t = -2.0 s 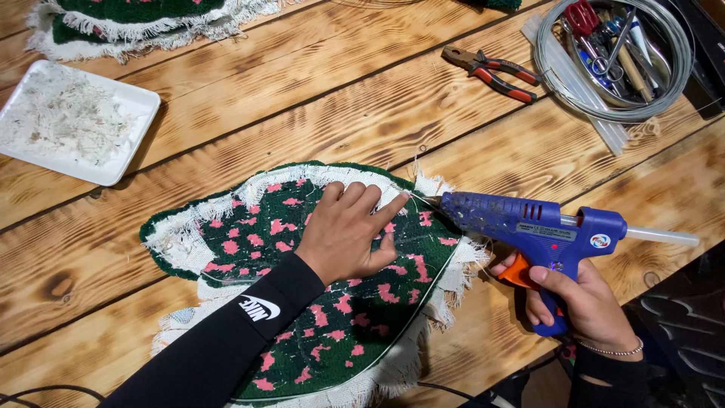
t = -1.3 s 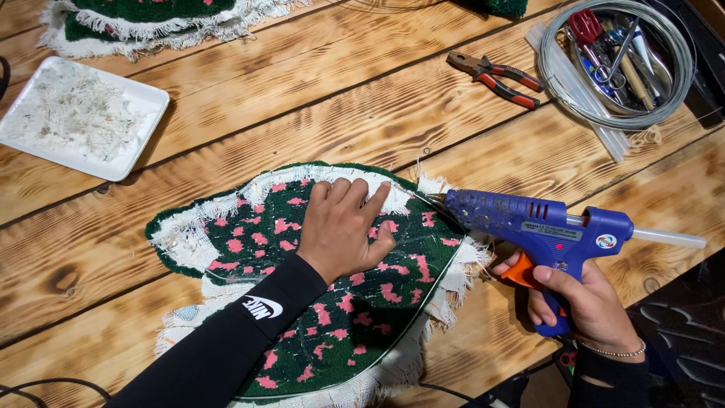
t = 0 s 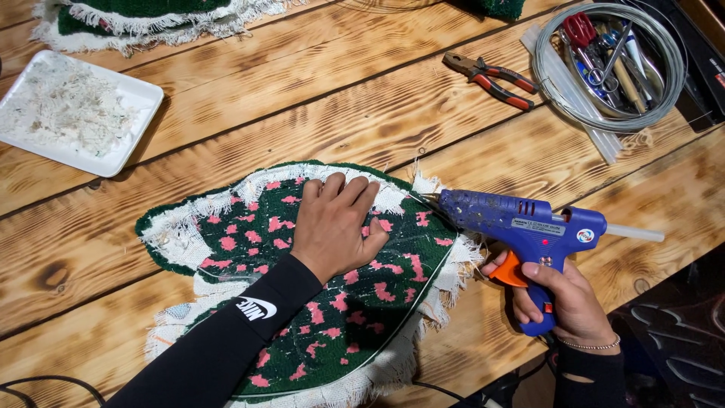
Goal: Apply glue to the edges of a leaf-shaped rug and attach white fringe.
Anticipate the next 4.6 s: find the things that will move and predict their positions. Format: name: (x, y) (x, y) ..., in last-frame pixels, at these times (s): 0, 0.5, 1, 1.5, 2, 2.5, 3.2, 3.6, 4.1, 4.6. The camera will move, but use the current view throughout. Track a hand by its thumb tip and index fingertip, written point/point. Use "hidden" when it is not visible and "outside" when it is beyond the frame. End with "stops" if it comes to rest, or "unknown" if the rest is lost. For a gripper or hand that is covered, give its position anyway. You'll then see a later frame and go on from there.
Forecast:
left hand: (376, 223)/(372, 184) (375, 222)/(367, 181) (373, 223)/(365, 181) (371, 217)/(361, 179) (369, 219)/(359, 178) (366, 219)/(353, 177) (360, 224)/(347, 179) (355, 222)/(343, 178) (353, 222)/(340, 175) (345, 221)/(330, 176)

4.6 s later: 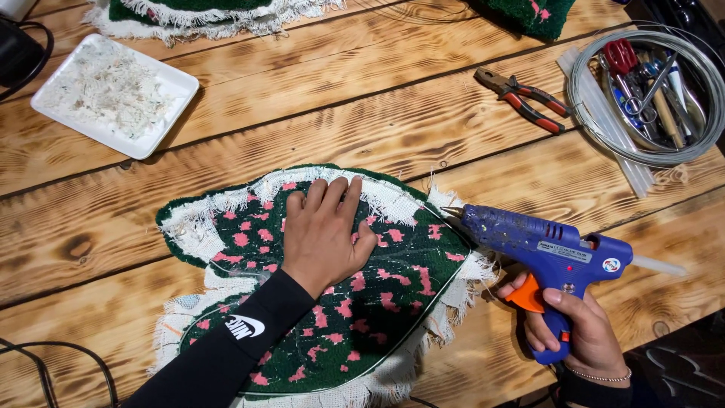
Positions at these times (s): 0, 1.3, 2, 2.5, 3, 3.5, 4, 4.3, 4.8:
left hand: (364, 226)/(353, 179) (357, 230)/(348, 183) (348, 235)/(343, 182) (337, 228)/(332, 180) (335, 229)/(326, 181) (332, 222)/(324, 177) (330, 219)/(317, 179) (332, 219)/(325, 175) (338, 226)/(337, 177)

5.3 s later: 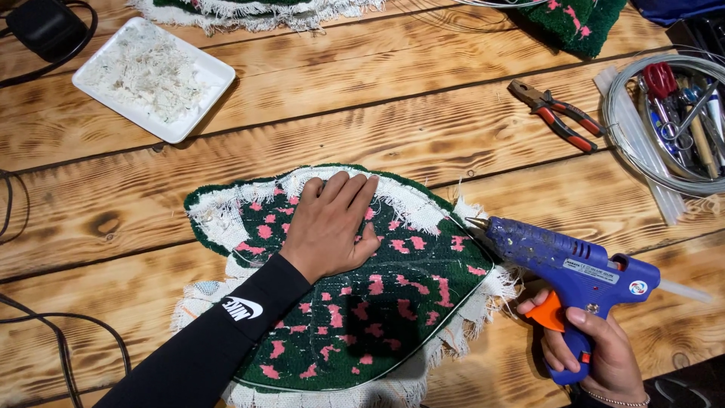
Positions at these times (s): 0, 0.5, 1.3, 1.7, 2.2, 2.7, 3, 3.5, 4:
left hand: (369, 228)/(368, 177) (369, 230)/(368, 181) (367, 230)/(375, 181) (366, 229)/(375, 185) (368, 233)/(380, 186) (366, 229)/(381, 187) (370, 231)/(386, 186) (369, 230)/(384, 186) (373, 229)/(391, 183)

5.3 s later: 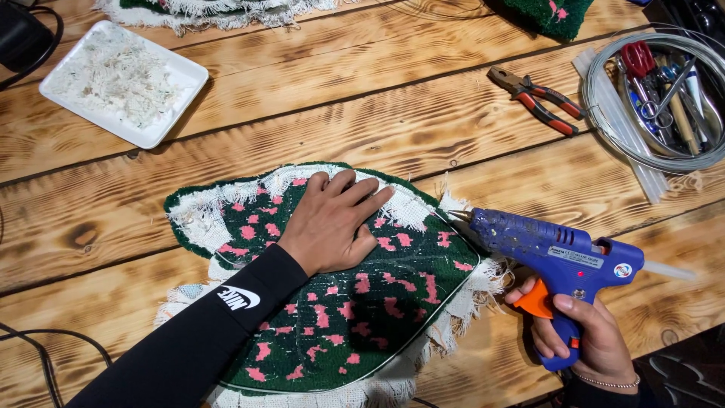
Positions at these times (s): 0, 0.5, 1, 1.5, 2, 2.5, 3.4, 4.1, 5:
blue hot glue gun: (571, 260) (568, 258) (569, 259) (567, 257) (569, 259) (560, 257) stops
left hand: (365, 229)/(387, 188) (371, 232)/(393, 190) (375, 234)/(392, 193) (382, 234)/(399, 193) (385, 234)/(405, 195) (387, 235)/(407, 195) (389, 239)/(418, 200) (390, 241)/(421, 202) (394, 243)/(424, 203)
right hand: (563, 294)/(530, 286) (560, 293)/(527, 284) (562, 296)/(530, 285) (560, 295)/(529, 284) (560, 295)/(532, 285) (549, 292)/(526, 283) stops

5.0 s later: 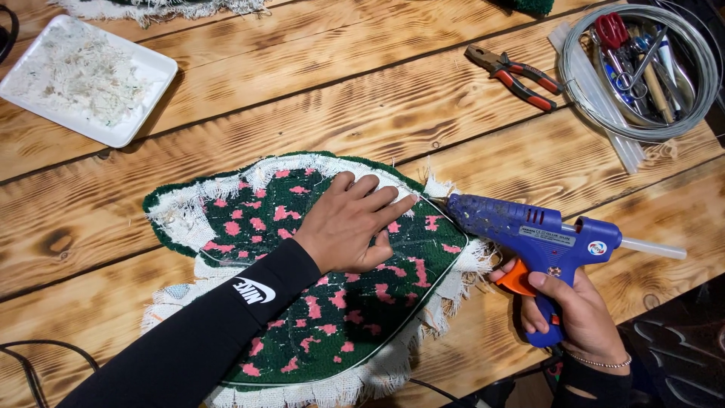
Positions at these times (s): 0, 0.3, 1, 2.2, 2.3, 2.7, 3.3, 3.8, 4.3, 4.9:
blue hot glue gun: (544, 239) (546, 240) (544, 237) (545, 237) (544, 237) (544, 237) (541, 236) (539, 233) (538, 231) (532, 225)
white tray of thread scraps: (87, 80) (87, 80) (87, 80) (87, 80) (87, 80) (87, 80) (87, 80) (87, 80) (87, 80) (70, 81)
left hand: (381, 235)/(410, 193) (385, 236)/(409, 195) (385, 230)/(402, 192) (391, 238)/(408, 193) (391, 234)/(406, 193) (384, 216)/(380, 190) (376, 198)/(364, 193) (372, 185)/(380, 181) (361, 186)/(364, 172) (157, 85)/(155, 82)

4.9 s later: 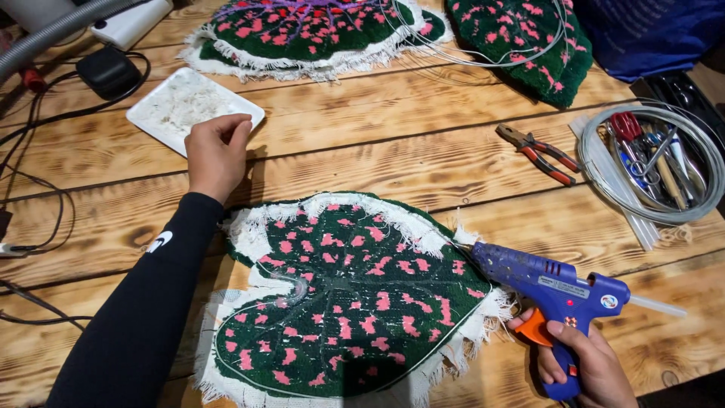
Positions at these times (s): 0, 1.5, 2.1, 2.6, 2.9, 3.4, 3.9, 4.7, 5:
white tray of thread scraps: (195, 114) (289, 126) (332, 133) stops
left hand: (249, 123)/(246, 120) (337, 162)/(332, 156) (370, 142)/(374, 149) (340, 126)/(345, 121) (365, 161)/(366, 163) (432, 272)/(430, 235) (438, 278)/(440, 235) stops

